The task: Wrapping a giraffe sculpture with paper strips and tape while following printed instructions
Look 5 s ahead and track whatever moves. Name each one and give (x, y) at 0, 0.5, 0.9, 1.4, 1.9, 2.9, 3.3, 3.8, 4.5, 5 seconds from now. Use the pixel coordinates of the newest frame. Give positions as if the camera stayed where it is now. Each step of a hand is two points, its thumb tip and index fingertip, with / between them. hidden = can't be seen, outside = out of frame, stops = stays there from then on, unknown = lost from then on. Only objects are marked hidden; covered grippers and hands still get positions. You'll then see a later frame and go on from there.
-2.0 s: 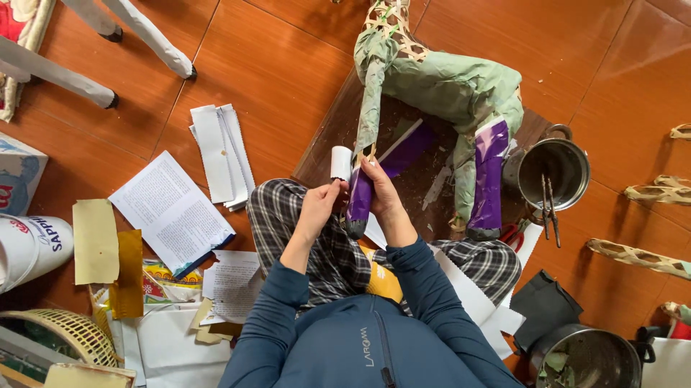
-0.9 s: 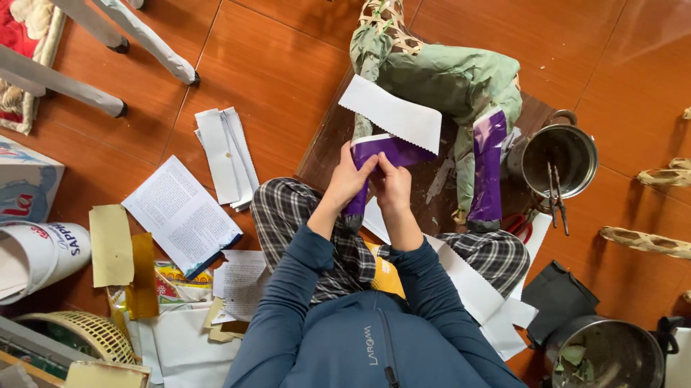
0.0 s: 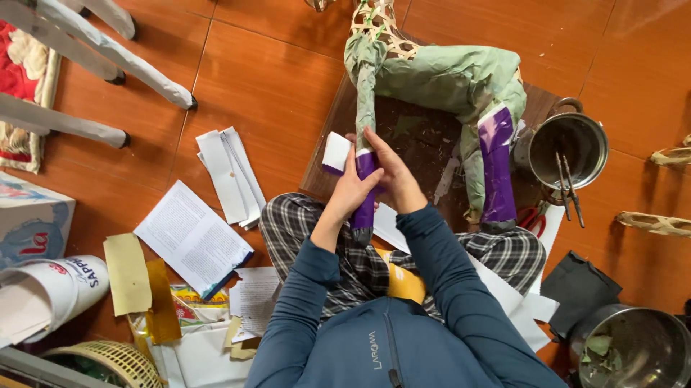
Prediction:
woven bamboo animal sculpture covered in green paper: (432, 78) (446, 78) (445, 74) (445, 72) (438, 77) (428, 74) (430, 68) (438, 62) (436, 72) (423, 70)
purple paper strip with white back: (348, 157) (365, 95) (427, 128) (380, 141) (344, 124) (358, 128) (360, 134) (356, 157) (350, 163) (349, 160)
thin glue stick: (563, 185) (563, 185) (563, 185) (563, 185) (563, 185) (563, 185) (563, 185) (563, 185) (535, 177) (515, 177)
left hand: (385, 172)/(354, 142) (387, 116)/(377, 76) (391, 150)/(366, 136) (387, 161)/(361, 139) (346, 117)/(307, 87) (370, 129)/(351, 112) (366, 118)/(325, 96) (366, 110)/(361, 100) (350, 105)/(349, 115) (339, 102)/(346, 96)
right hand: (368, 128)/(364, 139) (361, 168)/(374, 142) (387, 143)/(388, 158) (357, 142)/(375, 129) (353, 130)/(363, 116) (367, 121)/(361, 124) (360, 94)/(358, 97) (424, 137)/(426, 119) (514, 214)/(530, 200) (514, 200)/(504, 197)

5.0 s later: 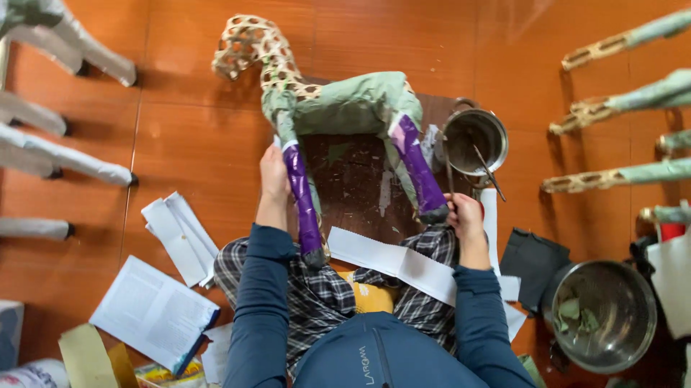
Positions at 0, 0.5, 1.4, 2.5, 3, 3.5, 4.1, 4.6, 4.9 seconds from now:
woven bamboo animal sculpture covered in green paper: (343, 103) (348, 113) (348, 107) (344, 108) (348, 109) (314, 20) (264, 118) (259, 120) (259, 120)
purple paper strip with white back: (301, 194) (317, 200) (315, 197) (310, 196) (311, 189) (351, 107) (329, 184) stops
thin glue stick: (449, 175) (319, 163) (365, 141) (453, 175) stops
left hand: (278, 145)/(284, 139) (278, 151)/(281, 139) (298, 145)/(284, 138) (300, 142)/(299, 141) (296, 138)/(272, 137) (218, 204)/(262, 173) (308, 202)/(282, 180) (286, 249)/(289, 247) (295, 249)/(300, 247)
right hand: (455, 194)/(446, 193) (350, 192)/(331, 173) (376, 168)/(370, 143) (296, 226)/(304, 206) (295, 221)/(307, 196) (415, 185)/(381, 151) (513, 253)/(510, 253) (489, 226)/(489, 227) (510, 235)/(510, 239)

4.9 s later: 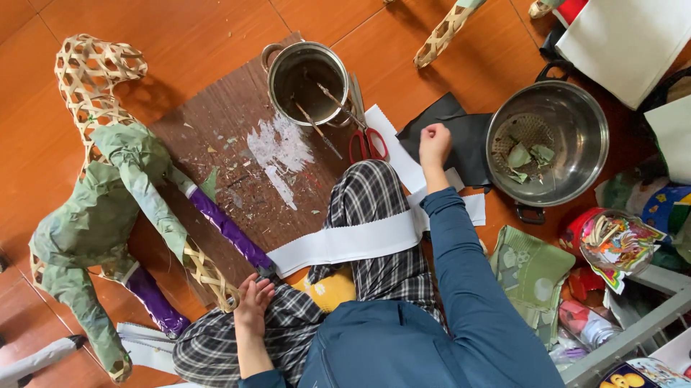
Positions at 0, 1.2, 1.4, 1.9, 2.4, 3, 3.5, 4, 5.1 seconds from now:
black paper square: (459, 145) (316, 196) (308, 193) (305, 198) (294, 199) (301, 197) (290, 255) (253, 265) (225, 271)
black paper square: hidden hidden hidden hidden hidden (285, 210) (264, 149) (267, 135) (267, 135)
left hand: (249, 282)/(255, 275) (301, 228)/(303, 226) (309, 218)/(308, 222) (311, 230)/(313, 228) (304, 227)/(303, 233) (301, 227)/(299, 232) (277, 280)/(274, 273) (251, 295)/(237, 278) (210, 293)/(249, 258)
right hand: (422, 128)/(424, 131) (310, 236)/(308, 231) (314, 247)/(307, 241) (316, 239)/(308, 235) (301, 244)/(298, 232) (300, 217)/(300, 215) (277, 180)/(273, 177) (275, 238)/(272, 227) (255, 254)/(249, 256)

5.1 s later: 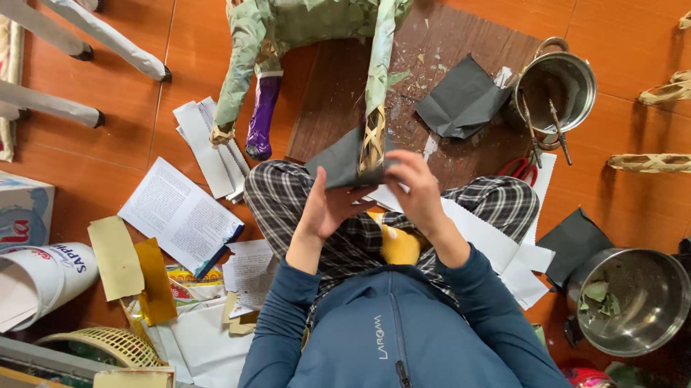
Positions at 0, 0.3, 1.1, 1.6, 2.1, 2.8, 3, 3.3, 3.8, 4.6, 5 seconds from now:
woven bamboo animal sculpture covered in green paper: (322, 17) (322, 17) (325, 20) (324, 17) (326, 15) (326, 13) (330, 14) (325, 3) outside outside (320, 3)
black paper square: (348, 164) (361, 159) (386, 161) (384, 159) (377, 163) (369, 163) (367, 170) (367, 165) (355, 169) (367, 151) (364, 170)
long white paper strip with serrated edge: (475, 232) (475, 232) (475, 232) (475, 232) (475, 232) (469, 228) (469, 225) (487, 219) (474, 211) stops
purple paper strip with white back: hidden hidden hidden hidden hidden hidden hidden hidden (521, 160) (502, 150) (439, 163)
left hand: (317, 167)/(361, 170) (370, 171)/(355, 160) (390, 142)/(364, 119) (388, 140)/(380, 133) (380, 132)/(384, 132) (372, 127)/(379, 137) (371, 131)/(380, 137) (368, 127)/(378, 131) (357, 131)/(359, 142) (369, 114)/(374, 123) (304, 130)/(335, 133)
right hand: (385, 176)/(383, 175) (379, 153)/(382, 148) (406, 140)/(397, 133) (378, 159)/(389, 154) (383, 155)/(390, 142) (392, 190)/(396, 171) (400, 187)/(402, 184) (424, 157)/(425, 142) (550, 86)/(552, 88) (455, 115)/(455, 91) (362, 157)/(347, 139)

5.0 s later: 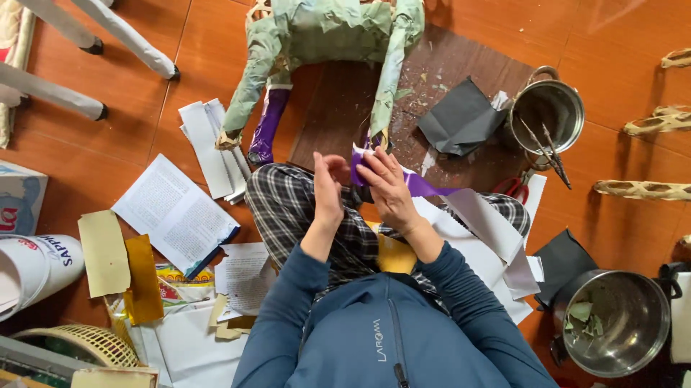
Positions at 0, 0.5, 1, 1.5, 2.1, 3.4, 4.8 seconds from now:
woven bamboo animal sculpture covered in green paper: (333, 32) (333, 32) (333, 32) (337, 36) (341, 35) (335, 44) (329, 47)
black paper square: (362, 194) (362, 194) (362, 194) (370, 196) (379, 199) (380, 204) (393, 208)
purple paper strip with white back: (443, 194) (439, 196) (453, 196) (458, 196) (474, 171) (354, 159) (435, 134)
left hand: (314, 153)/(342, 157) (360, 163)/(361, 167) (356, 166)/(352, 160) (397, 173)/(368, 149) (387, 177)/(375, 156) (352, 180)/(365, 194) (386, 158)/(357, 141)
right hand: (369, 183)/(355, 166) (399, 191)/(384, 216) (387, 173)/(390, 192) (385, 171)/(387, 186) (421, 203)/(418, 180) (365, 161)/(368, 153) (393, 155)/(392, 165)

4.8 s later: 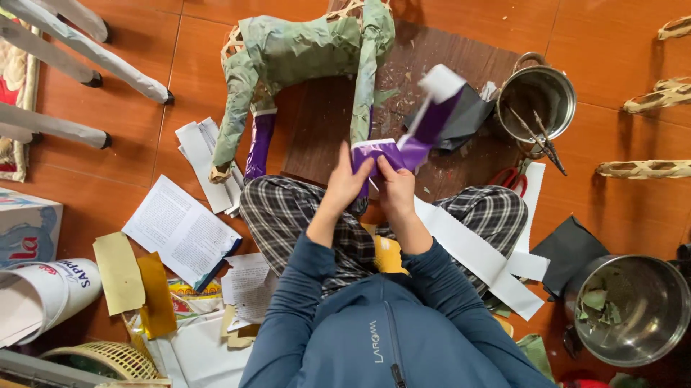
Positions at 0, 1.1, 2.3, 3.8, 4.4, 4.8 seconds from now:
woven bamboo animal sculpture covered in green paper: (309, 52) (315, 57) (312, 61) (305, 69) (303, 67) (297, 68)
purple paper strip with white back: (421, 129) (331, 138) (344, 151) (346, 126) (387, 119) (354, 174)
left hand: (373, 158)/(345, 143) (333, 136)/(290, 116) (383, 173)/(353, 136) (363, 133)/(327, 92) (387, 129)/(361, 106) (372, 137)/(353, 111)
right hand: (381, 154)/(381, 163) (354, 150)/(357, 149) (355, 138)/(353, 140) (360, 112)/(351, 122) (385, 126)/(386, 136) (345, 112)/(361, 106)

